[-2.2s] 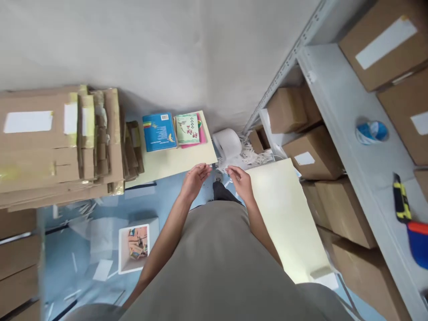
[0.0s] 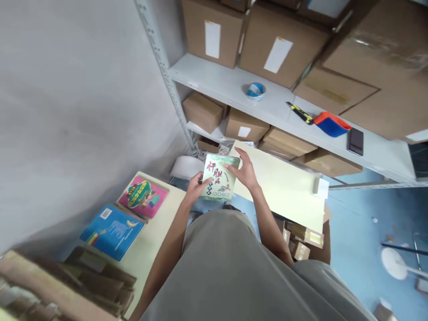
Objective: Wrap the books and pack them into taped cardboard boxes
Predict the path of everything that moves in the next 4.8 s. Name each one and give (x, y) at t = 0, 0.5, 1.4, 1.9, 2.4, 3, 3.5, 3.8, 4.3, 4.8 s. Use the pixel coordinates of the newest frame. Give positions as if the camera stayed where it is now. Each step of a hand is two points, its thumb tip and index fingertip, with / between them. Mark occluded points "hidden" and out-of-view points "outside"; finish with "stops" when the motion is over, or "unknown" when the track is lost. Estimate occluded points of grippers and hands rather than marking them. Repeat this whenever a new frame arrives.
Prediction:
green paperback book: (220, 177) (274, 169) (273, 162) (270, 168) (274, 158) (273, 166) (269, 162) (278, 160) (274, 168) (273, 163)
left hand: (213, 180)/(210, 177) (262, 171)/(254, 168) (270, 183)/(262, 168) (258, 170)/(252, 171) (267, 177)/(265, 169) (262, 171)/(256, 169) (269, 172)/(262, 167) (275, 181)/(270, 167) (266, 173)/(259, 169) (268, 182)/(265, 173)
right hand: (224, 167)/(231, 150) (284, 172)/(273, 170) (270, 168)/(266, 165) (278, 166)/(268, 164) (271, 167)/(265, 160) (285, 164)/(274, 161) (275, 168)/(269, 157) (280, 163)/(271, 160) (281, 166)/(269, 164) (268, 174)/(264, 165)

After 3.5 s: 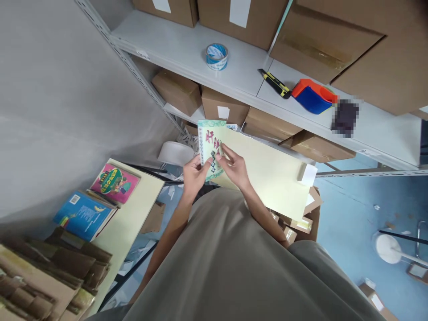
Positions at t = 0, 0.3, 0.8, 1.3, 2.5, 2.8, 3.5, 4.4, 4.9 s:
green paperback book: (212, 149) (225, 146) (221, 155) (222, 150) (220, 158) (218, 157) (223, 160) (219, 137) (217, 137)
left hand: (214, 160)/(213, 154) (223, 171)/(220, 155) (207, 162)/(210, 157) (220, 171)/(218, 161) (205, 163)/(202, 157) (206, 159)/(201, 143) (212, 157)/(211, 153) (204, 145)/(206, 142) (198, 153)/(199, 153)
right hand: (217, 156)/(221, 142) (226, 149)/(224, 145) (228, 154)/(224, 151) (210, 164)/(214, 152) (231, 163)/(229, 150) (233, 156)/(236, 143) (232, 160)/(233, 160) unknown

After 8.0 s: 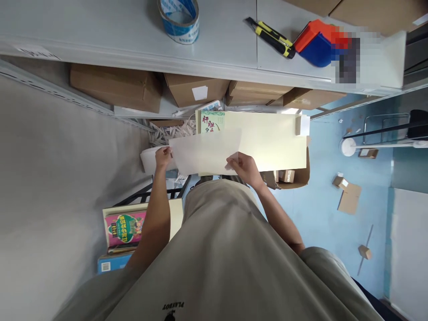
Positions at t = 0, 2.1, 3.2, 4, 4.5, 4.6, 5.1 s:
green paperback book: (212, 125) (212, 125) hidden (285, 149) (284, 146) (284, 147) (279, 148)
white foam wrap sheet: (204, 152) (248, 152) (245, 152) (238, 155) stops
left hand: (173, 149)/(174, 149) (238, 158)/(234, 147) unknown
right hand: (228, 159)/(229, 164) (260, 147)/(256, 144) (219, 146)/(223, 144) (299, 151)/(288, 151) (297, 149)/(289, 149) (295, 150)/(289, 150) (299, 146)/(298, 148)

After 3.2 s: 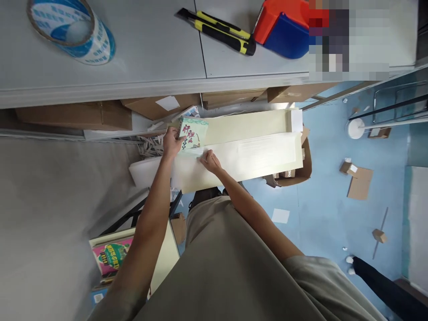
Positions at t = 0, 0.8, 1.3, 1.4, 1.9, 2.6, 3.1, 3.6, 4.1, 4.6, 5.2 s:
green paperback book: hidden (274, 154) (275, 148) (275, 149) (270, 150) (269, 149) (270, 149) (271, 150) (269, 151) (263, 154) (249, 155)
white foam wrap sheet: (234, 158) (227, 162) (227, 162) (227, 162) (228, 161) (227, 160) (227, 159) (227, 159) (225, 160) (221, 157) (215, 159)
right hand: (200, 159)/(204, 156) (290, 155)/(279, 155) (290, 150)/(282, 150) (288, 151)/(282, 151) (293, 145)/(292, 147) (279, 151)/(273, 147) (280, 152)/(278, 147) (278, 151)/(283, 153) (275, 149)/(271, 147) (263, 148)/(258, 142) (239, 149)/(238, 140)

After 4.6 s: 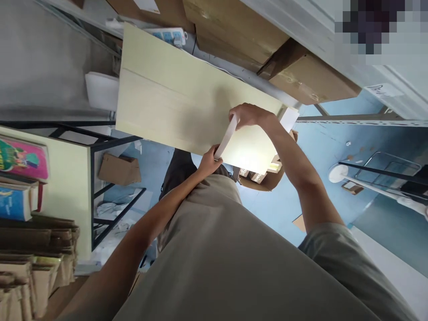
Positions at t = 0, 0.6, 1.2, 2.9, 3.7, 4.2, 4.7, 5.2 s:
green paperback book: (227, 137) (217, 134) (215, 130) (179, 120) (218, 122) (227, 129) stops
white foam wrap sheet: (191, 120) (185, 119) (186, 117) (153, 112) (203, 120) (217, 127) (214, 132) (214, 132)
left hand: (220, 159)/(222, 147) (211, 147)/(211, 153) (201, 134)/(202, 128) (164, 104)/(166, 108) (215, 119)/(210, 109) (232, 140)/(226, 128) (204, 29)/(211, 2) outside
right hand: (230, 131)/(230, 122) (209, 119)/(214, 110) (222, 139)/(225, 140) (165, 117)/(173, 111) (233, 125)/(232, 119) (241, 138)/(242, 133) outside outside

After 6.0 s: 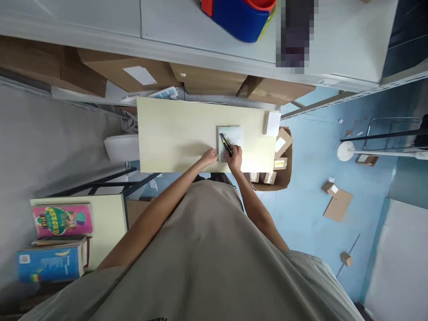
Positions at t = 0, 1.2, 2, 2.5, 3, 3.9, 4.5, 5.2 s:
yellow and black utility knife: (227, 144) (219, 134) (217, 135) (218, 147) (218, 165) outside outside outside
left hand: (220, 155)/(219, 154) (207, 145)/(213, 132) (206, 147)/(214, 131) (206, 149)/(213, 133) (208, 153)/(213, 133) (145, 114)/(137, 78) (205, 154)/(206, 148) unknown
right hand: (229, 153)/(230, 145) (220, 139)/(221, 132) (220, 139)/(218, 134) (223, 151)/(219, 146) (222, 170)/(219, 165) (141, 8)/outside (216, 119)/(213, 114) unknown

